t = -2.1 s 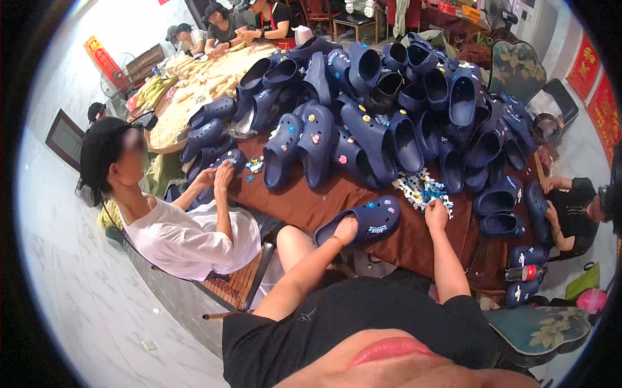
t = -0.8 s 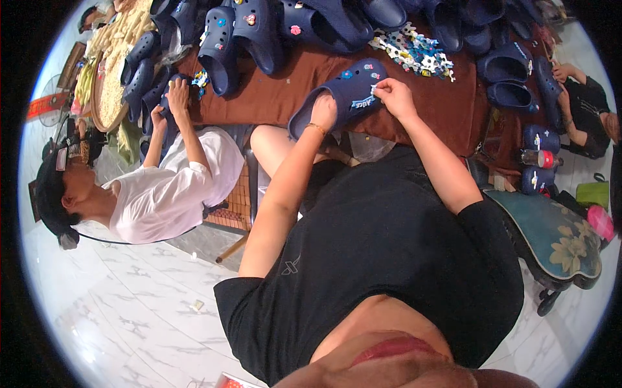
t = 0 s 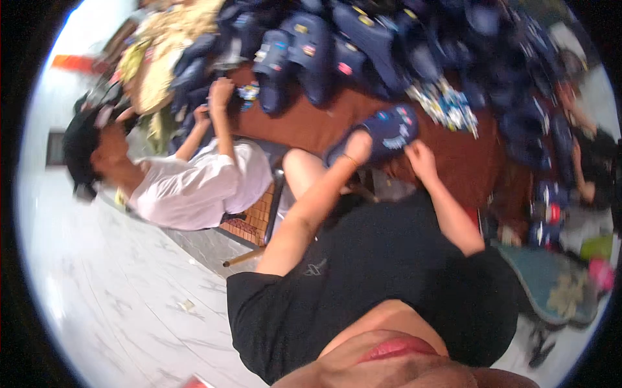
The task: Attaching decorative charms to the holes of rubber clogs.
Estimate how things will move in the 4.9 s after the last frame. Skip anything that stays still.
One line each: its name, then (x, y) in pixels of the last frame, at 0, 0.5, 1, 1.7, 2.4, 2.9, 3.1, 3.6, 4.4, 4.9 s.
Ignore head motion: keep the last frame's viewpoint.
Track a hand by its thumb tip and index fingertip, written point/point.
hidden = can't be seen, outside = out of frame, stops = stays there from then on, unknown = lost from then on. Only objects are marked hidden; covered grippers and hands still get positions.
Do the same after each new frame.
navy clog with lettering and pink and blue charms: (377, 135) (410, 127) (458, 119) (470, 136) (544, 98) stops
navy clog with white and blue charms: (490, 5) (490, 5) (490, 5) (490, 5) (490, 5) (485, 6) (487, 4) (446, 51) (393, 159) (391, 153)
small pale charm: (403, 130) (439, 110) (482, 107) (495, 130) hidden hidden hidden hidden hidden hidden
left hand: (367, 143)/(369, 138) (414, 141)/(412, 123) (434, 159)/(445, 150) (375, 141)/(376, 133) (377, 142)/(378, 135) (381, 144)/(382, 136) (382, 143)/(384, 135) (381, 140)/(379, 132) (380, 160)/(380, 131) (378, 156)/(378, 147)
right hand: (407, 148)/(413, 151) (387, 191)/(390, 167) (424, 157)/(427, 149) (429, 160)/(429, 156) (504, 104)/(501, 105) (492, 33)/(491, 42) (492, 31)/(490, 38) (448, 116)/(449, 99) (424, 152)/(425, 147) (439, 129)/(446, 122)

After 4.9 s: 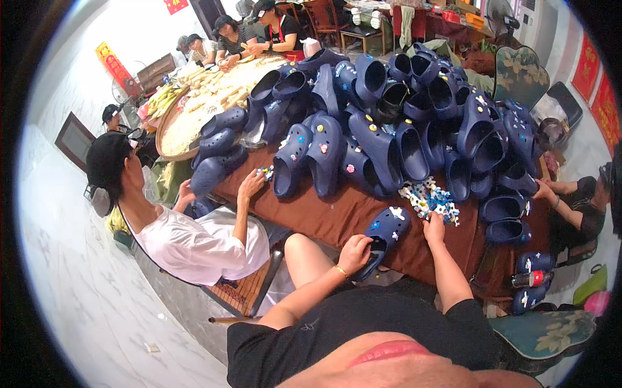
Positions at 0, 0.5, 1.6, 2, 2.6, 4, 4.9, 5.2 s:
small white and red charm: hidden hidden hidden hidden (433, 216) (396, 222) hidden hidden
left hand: (369, 247)/(369, 239) (380, 255)/(384, 249) (388, 231)/(390, 216) (390, 227)/(391, 213) (380, 244)/(376, 242) (375, 254)/(372, 254) (382, 245)/(380, 246) (382, 249)/(380, 250)
right hand: (425, 223)/(431, 216) (425, 225)/(431, 219) (428, 223)/(430, 221) (431, 219)/(434, 218) (433, 217)/(431, 218) (397, 225)/(402, 218) (398, 224)/(398, 208) (397, 229)/(394, 210)

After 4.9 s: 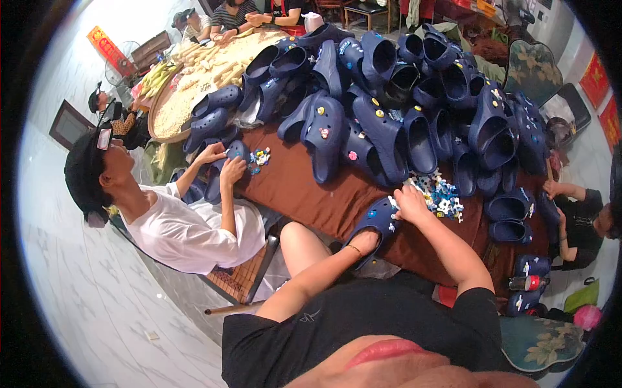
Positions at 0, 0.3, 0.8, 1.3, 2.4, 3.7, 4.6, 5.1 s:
navy clog with white and blue charms: (374, 228) (374, 231) (379, 223) (378, 227) hidden (373, 230) (429, 218) (518, 205)
small white and red charm: hidden hidden (396, 215) (396, 215) (396, 215) (396, 215) (439, 205) hidden
right hand: (399, 216)/(400, 199) (398, 220)/(396, 200) (414, 224)/(419, 216) (426, 221)/(432, 214) (385, 205)/(391, 194) (384, 207)/(386, 195) (397, 252)/(411, 239) (506, 206)/(509, 210)

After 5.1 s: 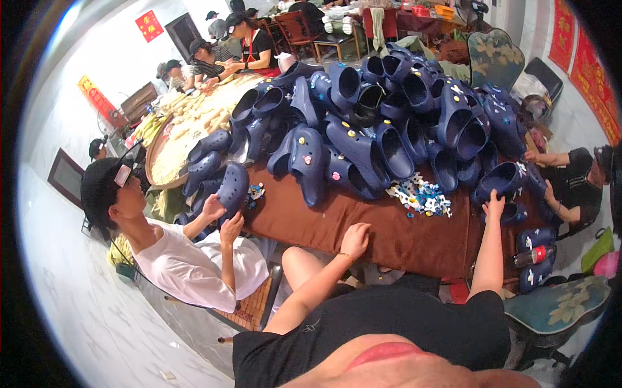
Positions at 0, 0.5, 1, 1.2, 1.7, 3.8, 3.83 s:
navy clog with white and blue charms: (501, 182) (498, 157) stops
navy clog with yellow charms and white figure: (358, 151) (358, 151) (358, 151) (358, 151) (359, 154) (362, 237) (362, 237)
left hand: (367, 236)/(369, 227) (360, 237)/(362, 232) (362, 238)/(363, 232) (362, 237)/(363, 232) (362, 239)/(363, 233) (360, 242)/(359, 236) (361, 243)/(360, 238)
right hand: (492, 189)/(497, 193) (436, 191)/(435, 190) (397, 172)/(399, 167) (385, 171)/(387, 164) (375, 167)/(377, 162) (417, 212)/(424, 203) (417, 212)/(423, 203)

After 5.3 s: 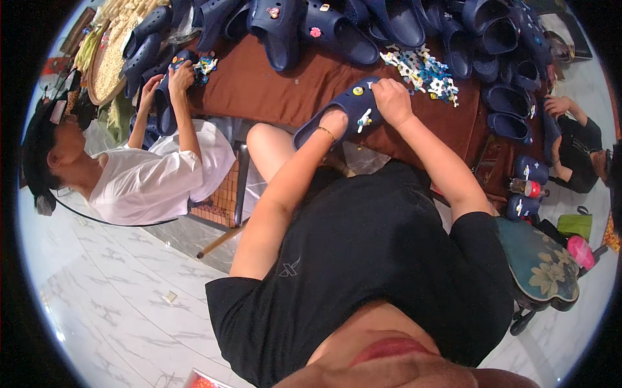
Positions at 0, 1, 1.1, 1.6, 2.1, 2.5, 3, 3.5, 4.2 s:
navy clog with yellow charms and white figure: (342, 113) (360, 95) (366, 95) (492, 80) (523, 114) stops
navy clog with lettering and yellow charms: (398, 19) (398, 19) (398, 19) (398, 19) (398, 19) (398, 19) (391, 8) (394, 62) (367, 115)
small round yellow charm: (372, 85) (357, 53) (366, 52) (517, 63) hidden hidden hidden hidden hidden
left hand: (343, 118)/(344, 117) (373, 112)/(372, 99) (373, 113)/(370, 100) (362, 118)/(368, 105) (343, 108)/(345, 99) (343, 103)/(343, 97) unknown
right hand: (377, 91)/(377, 89) (361, 154)/(370, 130) (361, 152)/(368, 130) (454, 99)/(460, 94) (517, 119)/(518, 121) (486, 105)/(489, 107) (407, 38)/(411, 45) (401, 116)/(401, 114) (406, 91)/(414, 84)

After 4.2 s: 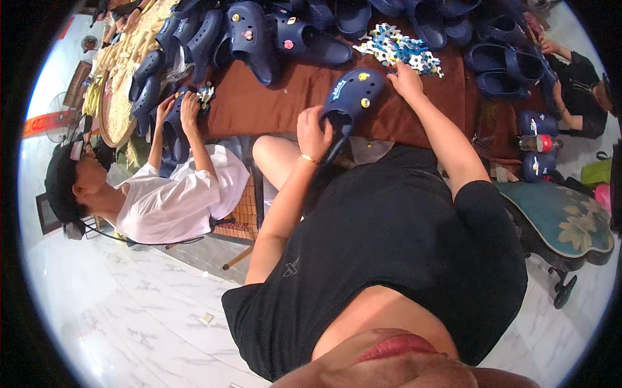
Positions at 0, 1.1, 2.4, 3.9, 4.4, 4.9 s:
navy clog with lettering and yellow charms: (348, 105) (346, 104) (346, 103) (349, 100) (382, 64) (509, 30)
small pink charm: hidden (373, 83) (376, 86) (375, 82) (404, 48) hidden
left hand: (324, 120)/(323, 107) (353, 121)/(349, 118) (353, 122)/(350, 112) (355, 118)/(350, 119) (388, 105)/(385, 111) (344, 107)/(342, 91)
right hand: (390, 76)/(396, 68) (371, 83)/(378, 80) (388, 70)/(388, 63) (391, 104)/(390, 96) (377, 126)/(386, 111) (489, 44)/(493, 54)

